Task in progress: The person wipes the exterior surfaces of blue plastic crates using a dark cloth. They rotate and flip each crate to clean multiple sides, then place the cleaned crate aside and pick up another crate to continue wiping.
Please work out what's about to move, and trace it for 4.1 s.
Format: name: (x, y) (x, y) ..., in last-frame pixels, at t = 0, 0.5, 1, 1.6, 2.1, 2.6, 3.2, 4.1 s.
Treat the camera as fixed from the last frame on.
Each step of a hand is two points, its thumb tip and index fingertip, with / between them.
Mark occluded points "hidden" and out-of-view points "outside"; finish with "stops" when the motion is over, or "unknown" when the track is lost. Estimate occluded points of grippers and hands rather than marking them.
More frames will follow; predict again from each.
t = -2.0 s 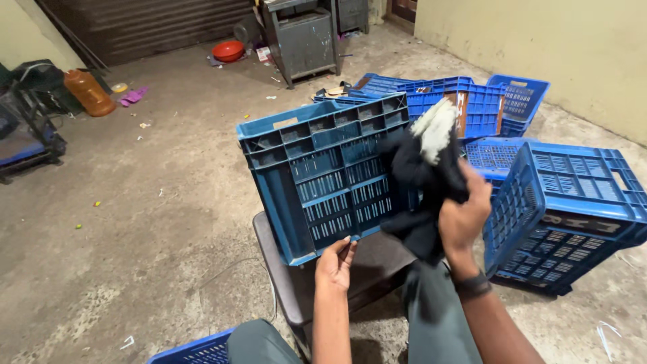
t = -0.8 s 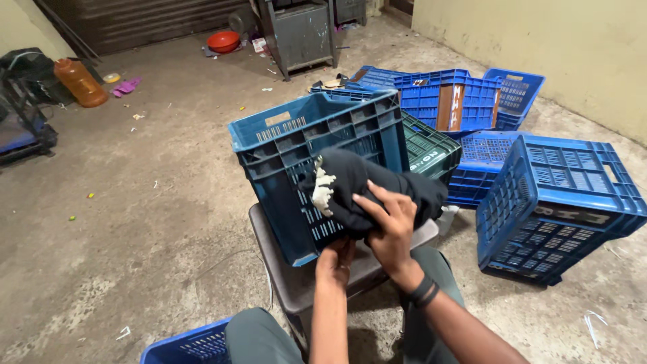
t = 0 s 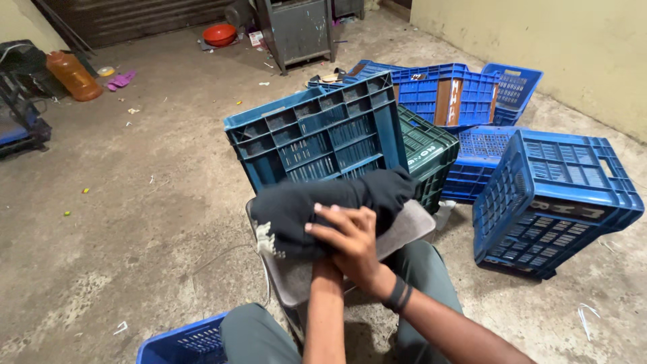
teal-blue plastic crate: (318, 152) (332, 152) (319, 148) (337, 156) (430, 84) (458, 90) stops
black cloth with white print: (326, 207) (304, 153) (326, 212) (397, 217) (424, 229) (415, 232) (404, 233) (480, 219)
bright blue slotted plastic crate: (184, 344) (184, 344) (184, 344) (184, 344) (184, 344) (187, 347) (168, 331) (180, 141)
left hand: (342, 216)/(342, 209) (339, 213)/(342, 202) (339, 227)/(340, 213) (360, 218)/(353, 211) (406, 143)/(397, 127) outside/(143, 363) (150, 353)/(152, 352) (168, 194)/(165, 186)
right hand: (333, 237)/(310, 227) (310, 182)/(290, 168) (340, 223)/(321, 212) (424, 239)/(420, 214) (453, 243)/(451, 219) (447, 251)/(436, 221) (432, 247)/(417, 220) (485, 240)/(508, 220)

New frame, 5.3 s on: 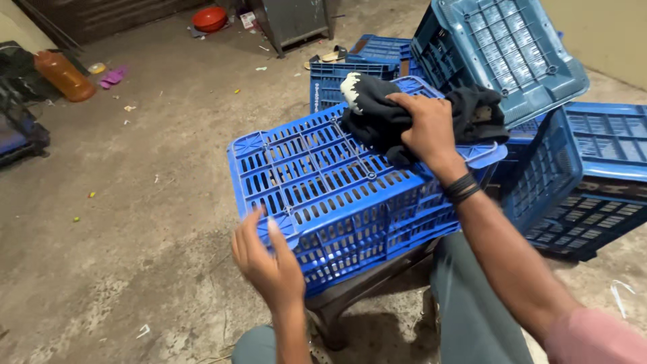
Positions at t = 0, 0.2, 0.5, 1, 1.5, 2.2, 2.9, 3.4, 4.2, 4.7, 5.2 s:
black cloth with white print: (409, 116) (366, 149) (363, 165) (434, 135) (328, 192) (321, 149) (333, 107) (401, 90) (335, 170) (389, 149) (357, 170)
bright blue slotted plastic crate: (354, 192) (357, 187) (363, 175) (360, 182) (357, 184) (359, 180) (357, 177) (354, 184) (350, 190) (348, 196) (342, 197)
left hand: (271, 225)/(263, 215) (259, 183)/(252, 180) (256, 185)/(252, 181) (237, 190)/(224, 176) (234, 198)/(213, 188) (226, 199)/(218, 186) (263, 190)/(226, 188) (259, 186)/(225, 182) (218, 204)/(181, 195) (221, 201)/(190, 191) (220, 198)/(197, 192)
right hand: (401, 124)/(385, 98) (350, 171)/(332, 141) (390, 190)/(351, 156) (410, 155)/(399, 124) (356, 191)/(330, 159) (306, 181)/(272, 162) (329, 96)/(313, 81) (366, 84)/(357, 62) (365, 189)/(326, 183) (380, 182)/(356, 155) (376, 195)/(345, 181)

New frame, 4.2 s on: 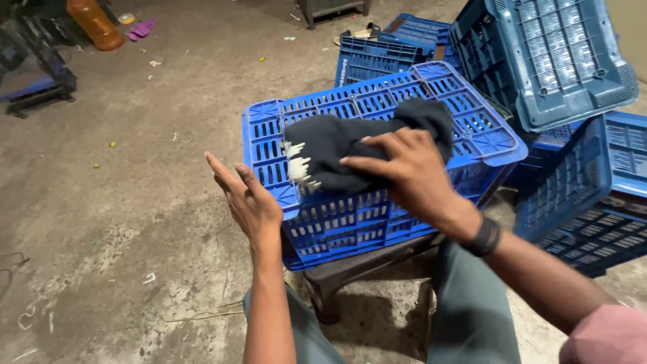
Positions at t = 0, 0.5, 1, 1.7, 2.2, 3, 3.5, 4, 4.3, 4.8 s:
black cloth with white print: (362, 147) (420, 131) (385, 149) (307, 174) (298, 100) (334, 87) (383, 77) (333, 93) (444, 72) (410, 128)
bright blue slotted plastic crate: (376, 167) (375, 171) (369, 171) (377, 166) (368, 165) (374, 165) (374, 171) (370, 169) (362, 173) (364, 167)
left hand: (243, 166)/(207, 154) (246, 164)/(216, 151) (245, 162)/(222, 154) (206, 175)/(225, 140) (223, 174)/(218, 141) (292, 174)/(279, 154) (299, 146)/(286, 125) (283, 144)/(270, 131) (288, 153)/(269, 133) (279, 145)/(268, 134)
right hand: (389, 170)/(352, 158) (405, 165)/(385, 134) (400, 177)/(371, 158) (318, 206)/(284, 182) (272, 92)/(250, 81) (329, 72)/(316, 63) (373, 74)/(362, 50) (328, 91)/(312, 78) (447, 57)/(443, 31) (409, 153)/(384, 126)

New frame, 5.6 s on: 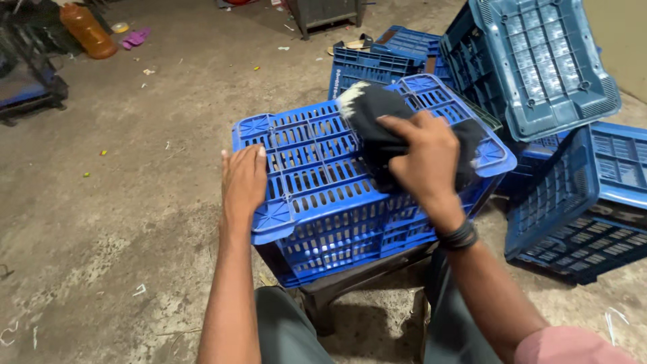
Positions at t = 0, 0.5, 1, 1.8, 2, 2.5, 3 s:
black cloth with white print: (406, 136) (280, 124) (424, 77) (317, 130) (377, 144) (456, 102) (276, 163)
bright blue slotted plastic crate: (366, 180) (369, 172) (359, 183) (369, 178) (369, 177) (361, 179) (380, 175)
left hand: (261, 152)/(260, 143) (232, 148)/(246, 144) (276, 144)/(236, 132) (266, 145)/(259, 135) (267, 143)/(263, 129) (262, 139)/(257, 128) (234, 146)/(234, 131)
right hand: (401, 150)/(380, 122) (290, 121)/(262, 102) (429, 62)/(418, 39) (326, 157)/(288, 143) (397, 174)/(358, 158) (461, 140)/(457, 93) (286, 181)/(247, 161)

